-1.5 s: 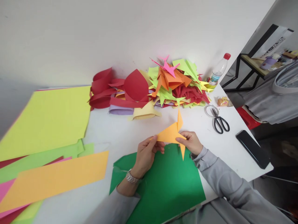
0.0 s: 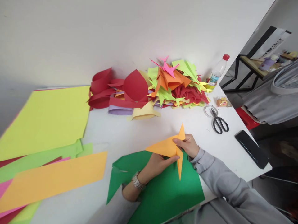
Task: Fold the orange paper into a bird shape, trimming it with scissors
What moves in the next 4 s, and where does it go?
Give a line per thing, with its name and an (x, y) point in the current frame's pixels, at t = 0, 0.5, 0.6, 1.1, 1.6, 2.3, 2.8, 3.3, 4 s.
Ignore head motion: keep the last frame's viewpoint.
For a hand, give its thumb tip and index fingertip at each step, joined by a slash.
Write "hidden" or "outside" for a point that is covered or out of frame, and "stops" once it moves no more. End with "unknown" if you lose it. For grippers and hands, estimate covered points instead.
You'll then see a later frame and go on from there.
folded orange paper bird: (170, 147) (170, 145) (171, 144) (171, 142) (170, 141) (166, 140) (166, 140) (165, 137) (165, 137)
left hand: (178, 156)/(176, 148) (178, 155)/(177, 152) (178, 155)/(177, 153) (177, 154)/(176, 153) (176, 153)/(174, 152) (176, 151)/(172, 151) (175, 148)/(171, 152) (172, 145)/(170, 156) (172, 144)/(169, 156)
right hand: (173, 140)/(179, 149) (177, 134)/(176, 144) (179, 133)/(176, 143) (178, 133)/(180, 145) (174, 138)/(176, 143) (171, 141)/(172, 146) (171, 144)/(170, 145) stops

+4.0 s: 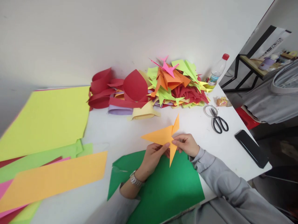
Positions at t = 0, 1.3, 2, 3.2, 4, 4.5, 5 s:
folded orange paper bird: (165, 136) (164, 145) (165, 144) (171, 154) (174, 155) stops
left hand: (172, 144)/(169, 156) (166, 144)/(164, 138) (165, 143)/(165, 142) (171, 151)/(167, 145) (174, 152)/(170, 147) (171, 151)/(166, 146) (171, 150)/(171, 146)
right hand: (171, 142)/(170, 143) (173, 142)/(171, 147) (178, 148)/(173, 140) (188, 135)/(176, 136) (175, 144)/(178, 139) (180, 143)/(180, 136) (179, 144)/(178, 136)

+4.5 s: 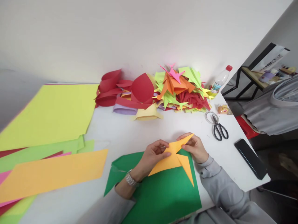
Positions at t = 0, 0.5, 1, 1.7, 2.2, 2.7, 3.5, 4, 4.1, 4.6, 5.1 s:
folded orange paper bird: (173, 158) (174, 157) (176, 151) (171, 151) (171, 151) (166, 148) (167, 143) (168, 145) stops
left hand: (172, 154)/(167, 149) (172, 153)/(171, 149) (172, 153)/(173, 146) (166, 147)/(170, 146) (169, 148)/(173, 146) (165, 150)/(170, 149) (173, 153)/(169, 153) (167, 151)/(169, 154) stops
right hand: (181, 147)/(181, 140) (180, 148)/(179, 140) (178, 150)/(174, 142) (172, 150)/(172, 143) (174, 149)/(173, 146) (172, 151)/(172, 152) (173, 148)/(174, 151) (180, 145)/(176, 149) (178, 149)/(175, 152) (177, 152)/(174, 153) (177, 154)/(174, 154)

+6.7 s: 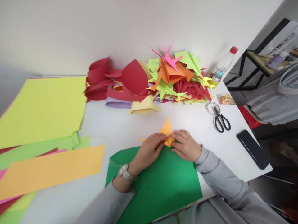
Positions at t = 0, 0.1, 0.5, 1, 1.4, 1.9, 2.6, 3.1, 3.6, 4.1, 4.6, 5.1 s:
right hand: (171, 150)/(171, 147) (171, 150)/(171, 148) (170, 148)/(170, 146) (170, 141)/(170, 144) (169, 143)/(169, 144) (170, 142)/(168, 140) (172, 143)/(171, 138) (173, 147)/(172, 139) (172, 140)/(170, 135) (173, 139)/(171, 140) (174, 138)/(174, 139) (175, 136)/(174, 138)

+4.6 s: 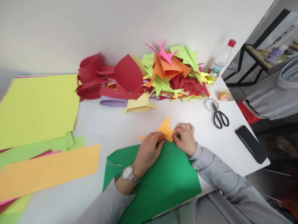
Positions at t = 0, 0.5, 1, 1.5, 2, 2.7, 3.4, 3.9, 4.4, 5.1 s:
left hand: (163, 140)/(164, 135) (162, 142)/(168, 138) (162, 142)/(169, 138) (169, 149)/(169, 139) (170, 150)/(171, 140) (163, 144)/(169, 141) (160, 144)/(171, 133) (160, 143)/(170, 132) (161, 145)/(170, 138) (162, 147)/(172, 138)
right hand: (172, 136)/(173, 137) (173, 134)/(172, 135) (173, 134)/(172, 135) (172, 134)/(173, 136) (174, 137)/(172, 138) (169, 148)/(170, 140) (169, 151)/(171, 140) (165, 154)/(169, 141) (164, 153)/(170, 140) (170, 153)/(174, 143)

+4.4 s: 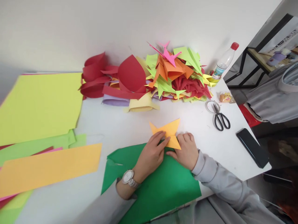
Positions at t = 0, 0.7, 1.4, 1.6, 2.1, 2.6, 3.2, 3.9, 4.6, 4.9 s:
left hand: (161, 145)/(171, 138) (163, 148)/(173, 139) (165, 150)/(176, 140) (165, 149)/(176, 140) (169, 142)/(171, 138) (169, 141)/(171, 142) (168, 141)/(171, 142) (165, 149)/(174, 141) (170, 151)/(174, 143) (166, 151)/(171, 143)
right hand: (164, 153)/(171, 141) (170, 153)/(174, 144) (173, 155)/(178, 148) (173, 155)/(178, 149) (174, 151)/(171, 138) (171, 150)/(172, 136) (170, 151)/(174, 136) (176, 146)/(175, 137) (181, 138)/(173, 134) (180, 139)/(172, 135)

